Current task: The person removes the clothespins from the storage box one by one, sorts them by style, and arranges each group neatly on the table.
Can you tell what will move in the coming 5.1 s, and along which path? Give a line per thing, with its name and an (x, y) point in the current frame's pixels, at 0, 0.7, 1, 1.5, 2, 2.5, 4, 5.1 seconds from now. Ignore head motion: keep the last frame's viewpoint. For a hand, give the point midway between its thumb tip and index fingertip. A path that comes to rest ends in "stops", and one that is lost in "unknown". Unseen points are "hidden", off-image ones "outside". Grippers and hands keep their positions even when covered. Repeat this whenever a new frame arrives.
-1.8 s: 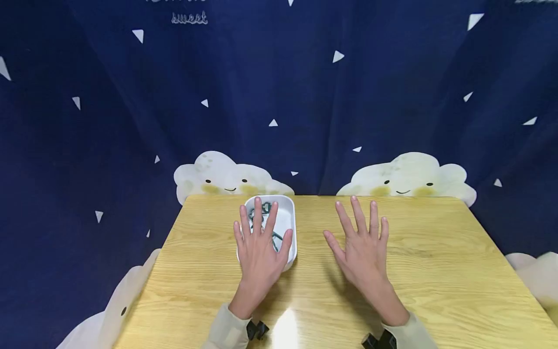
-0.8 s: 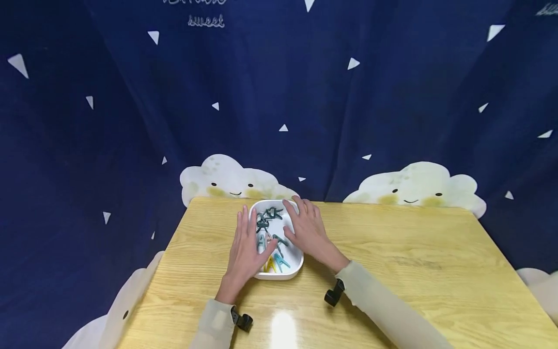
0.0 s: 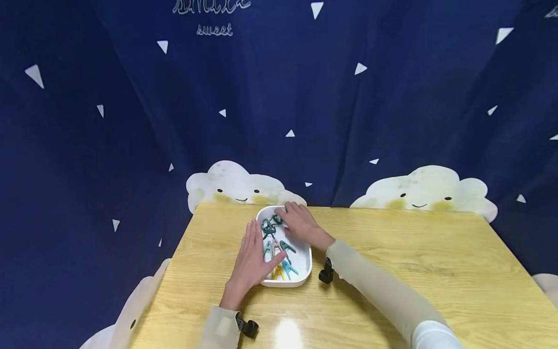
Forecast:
dark green clover-shaped clip: (278, 220) (278, 221) (279, 220) (277, 220) (280, 219) (281, 223) (280, 226) (290, 219)
left hand: (273, 237) (275, 239) (276, 242) (275, 251) stops
right hand: (282, 219) (285, 217) (287, 218) (286, 216) (287, 220) (289, 224) (285, 231) (291, 223)

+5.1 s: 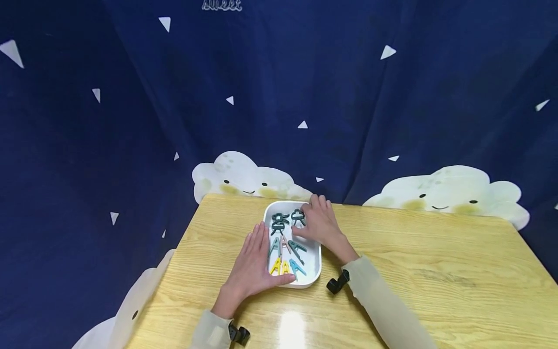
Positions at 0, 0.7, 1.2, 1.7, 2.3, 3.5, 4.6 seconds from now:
dark green clover-shaped clip: (298, 216) (317, 209) (332, 210) (340, 216) stops
right hand: (300, 221) (319, 213) (334, 213) (342, 218) (343, 221) (334, 211) (295, 225)

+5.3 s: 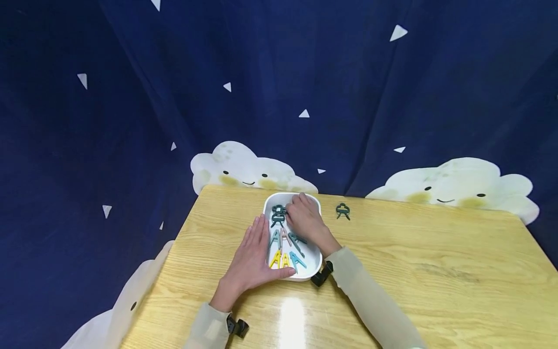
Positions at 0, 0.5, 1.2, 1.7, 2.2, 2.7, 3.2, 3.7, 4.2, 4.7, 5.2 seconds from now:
dark green clover-shaped clip: (279, 208) (284, 216) (291, 226) (291, 224) (293, 223) (293, 223) (294, 224) (295, 221) (301, 215) (309, 212) (326, 206)
right hand: (291, 213) (298, 216) (302, 218) (298, 229) (299, 229) (300, 230) (300, 230) (301, 224) (306, 218) (315, 214) (331, 207)

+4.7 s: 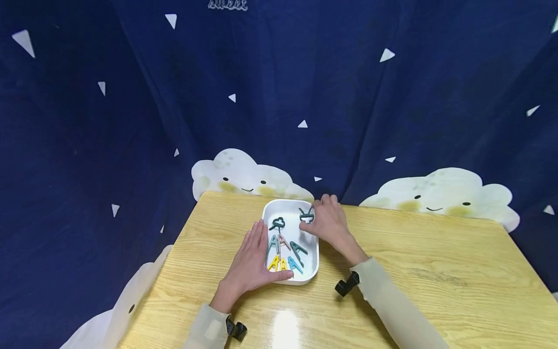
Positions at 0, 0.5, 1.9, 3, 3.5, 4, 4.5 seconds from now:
dark green clover-shaped clip: (306, 216) (322, 211) (353, 218) stops
right hand: (311, 218) (327, 212) (355, 221) (357, 221) (350, 212) (330, 213) (307, 217)

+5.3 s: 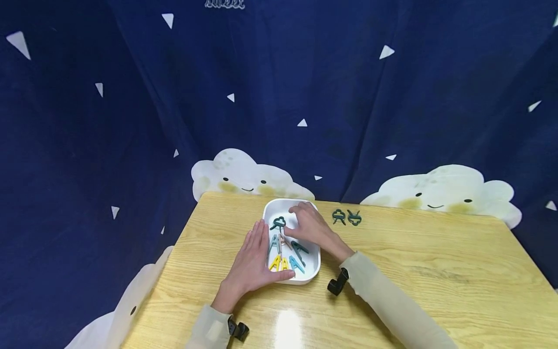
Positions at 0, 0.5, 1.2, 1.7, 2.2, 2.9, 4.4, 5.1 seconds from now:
dark green clover-shaped clip: (279, 223) (279, 223) (279, 222) (278, 223) (278, 222) (284, 223) (289, 220) (299, 210)
right hand: (290, 220) (287, 221) (287, 228) (288, 229) (292, 228) (296, 230) (293, 226) (302, 216)

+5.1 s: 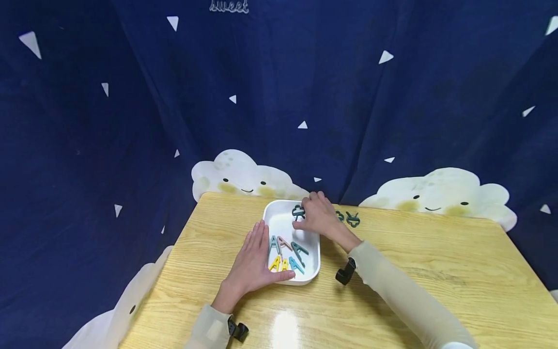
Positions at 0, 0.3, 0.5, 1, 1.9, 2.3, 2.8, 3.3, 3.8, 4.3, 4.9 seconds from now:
dark green clover-shaped clip: (298, 211) (307, 206) (312, 205) (324, 204) (346, 205) (352, 210) (357, 212) (362, 213) (367, 215) stops
right hand: (301, 217) (309, 211) (315, 210) (328, 209) (349, 212) (355, 216) (359, 215) (365, 217) (369, 220) stops

